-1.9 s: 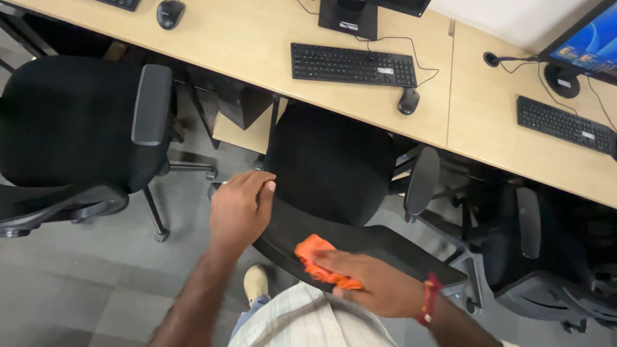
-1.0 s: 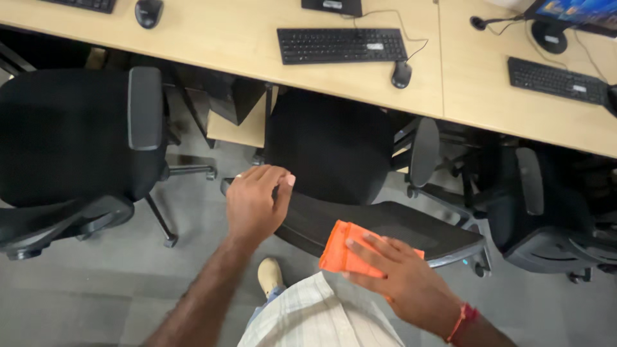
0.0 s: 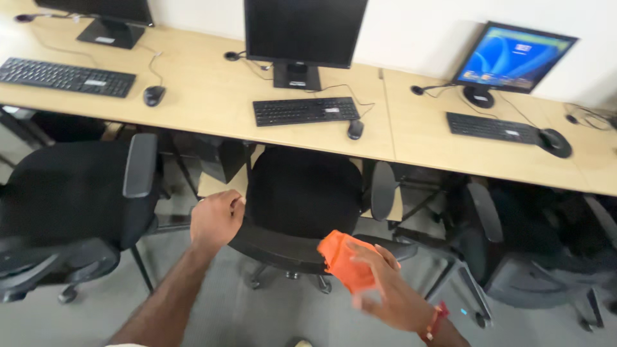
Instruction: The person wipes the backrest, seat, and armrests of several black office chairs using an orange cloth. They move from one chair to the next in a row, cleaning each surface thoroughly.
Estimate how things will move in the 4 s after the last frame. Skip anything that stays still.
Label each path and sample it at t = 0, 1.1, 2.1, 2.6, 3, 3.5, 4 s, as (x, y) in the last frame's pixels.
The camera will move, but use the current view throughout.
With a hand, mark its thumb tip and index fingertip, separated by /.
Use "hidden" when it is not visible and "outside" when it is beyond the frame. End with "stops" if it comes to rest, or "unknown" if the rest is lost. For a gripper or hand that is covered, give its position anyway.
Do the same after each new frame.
orange cloth: (351, 260) (307, 256) (232, 232) (205, 224) (210, 221) (247, 247) (248, 245)
left hand: (241, 200)/(237, 202) (245, 199)/(238, 206) (223, 183)/(231, 175) (210, 181)/(225, 181) (220, 186)/(230, 186) (224, 193)/(227, 182) (257, 201)/(243, 203)
right hand: (356, 297)/(347, 253) (295, 275)/(286, 241) (240, 255)/(229, 224) (227, 249)/(201, 229) (227, 248)/(202, 235) (270, 266)/(237, 250) (255, 270)/(236, 259)

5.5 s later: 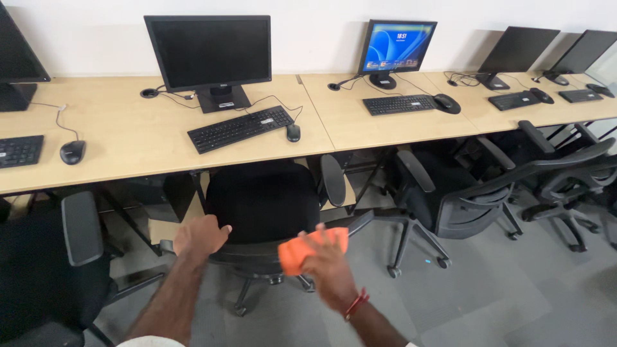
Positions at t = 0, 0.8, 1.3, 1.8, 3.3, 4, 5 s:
orange cloth: (308, 251) (312, 248) (351, 212) (313, 235) (236, 250) (248, 257) (236, 261)
left hand: (228, 228)/(214, 228) (225, 233)/(210, 232) (224, 234)/(209, 233) (216, 235)/(201, 232) (218, 218)/(208, 225) (214, 216)/(206, 226) (210, 217)/(203, 225)
right hand: (314, 261)/(310, 269) (324, 257)/(320, 265) (362, 218)/(353, 220) (320, 258)/(307, 240) (248, 250)/(248, 249) (262, 271)/(241, 252) (254, 273)/(239, 250)

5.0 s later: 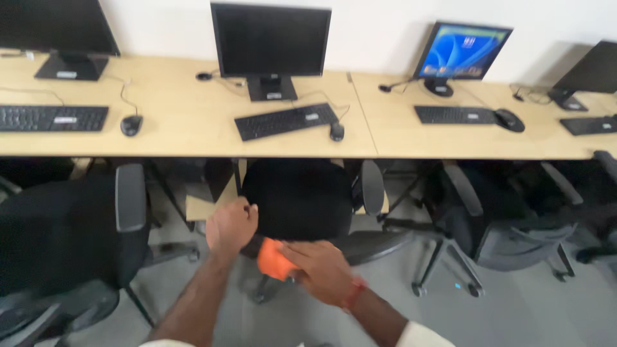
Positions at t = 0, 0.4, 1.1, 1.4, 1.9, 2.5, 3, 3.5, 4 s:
orange cloth: (278, 259) (315, 270) (264, 264) (258, 266) (196, 229) (309, 269) (245, 261) (337, 259) (368, 247)
left hand: (255, 210)/(247, 216) (243, 205)/(239, 211) (232, 217)/(222, 209) (204, 240)/(202, 224) (188, 228)/(196, 212) (218, 231)/(219, 228) (242, 215)/(236, 213) (255, 220)/(245, 223) (253, 221)/(242, 222)
right hand: (293, 274)/(282, 249) (335, 277)/(318, 267) (277, 279)/(270, 245) (271, 280)/(265, 244) (215, 247)/(203, 221) (319, 280)/(304, 254) (261, 271)/(251, 245) (347, 272)/(344, 247) (371, 254)/(360, 238)

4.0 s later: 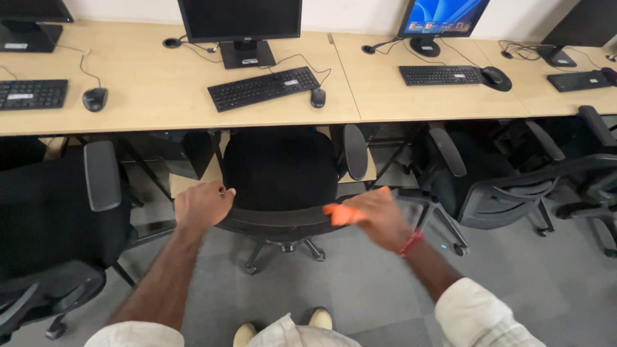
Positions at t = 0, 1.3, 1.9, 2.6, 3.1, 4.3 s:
orange cloth: (349, 212) (313, 217) (299, 220) (305, 216) (335, 207) (297, 223)
left hand: (232, 192)/(222, 194) (282, 200)/(273, 196) (273, 193)/(269, 193) (278, 190)/(276, 192) (285, 193)/(280, 196) (275, 211)/(270, 208)
right hand: (352, 220)/(342, 204) (319, 222)/(313, 220) (309, 222)/(304, 224) (307, 213)/(324, 223) (335, 209)/(341, 214) (312, 225)/(296, 221)

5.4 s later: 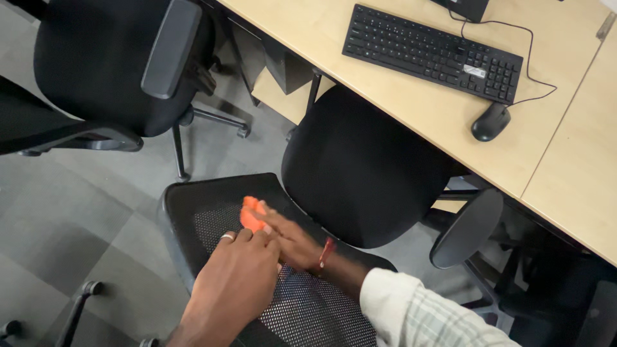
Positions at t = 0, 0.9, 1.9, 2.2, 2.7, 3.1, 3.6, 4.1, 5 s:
orange cloth: (255, 215) (325, 227) (313, 219) (359, 248) (246, 179) (371, 272) (236, 245) (370, 321) (377, 343)
left hand: (280, 270)/(269, 256) (279, 266)/(272, 254) (277, 263)/(268, 256) (273, 263)/(264, 259) (270, 260)/(256, 238) (267, 278)/(260, 246) (248, 181)/(235, 177) (235, 177)/(226, 178) (224, 180)/(211, 186)
right hand: (270, 229)/(259, 208) (323, 223)/(320, 222) (315, 217)/(312, 222) (352, 243)/(350, 247) (265, 207)/(259, 203) (363, 273)/(365, 283) (212, 218)/(216, 216) (358, 330)/(362, 321) outside/(363, 337)

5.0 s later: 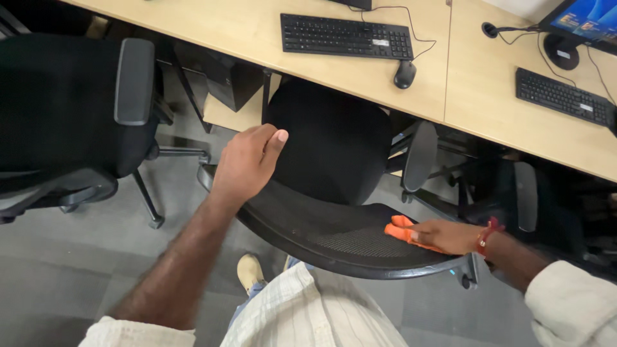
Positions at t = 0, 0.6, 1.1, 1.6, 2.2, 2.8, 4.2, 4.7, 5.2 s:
orange cloth: (406, 231) (303, 243) (353, 239) (359, 247) (280, 235) (351, 236) (322, 208) (277, 207) (340, 208)
left hand: (284, 130)/(268, 146) (283, 137)/(275, 145) (280, 185)/(274, 166) (285, 186)/(277, 169) (283, 188)/(276, 169) (282, 185)/(278, 168) (291, 174)/(273, 171) (281, 172)/(268, 170) (290, 167)/(274, 168)
right hand: (401, 238)/(394, 239) (317, 250)/(294, 237) (368, 244)/(340, 242) (377, 257)/(345, 251) (295, 239)/(280, 228) (355, 240)/(339, 235) (316, 223)/(303, 219) (263, 199)/(257, 198) (334, 206)/(322, 201)

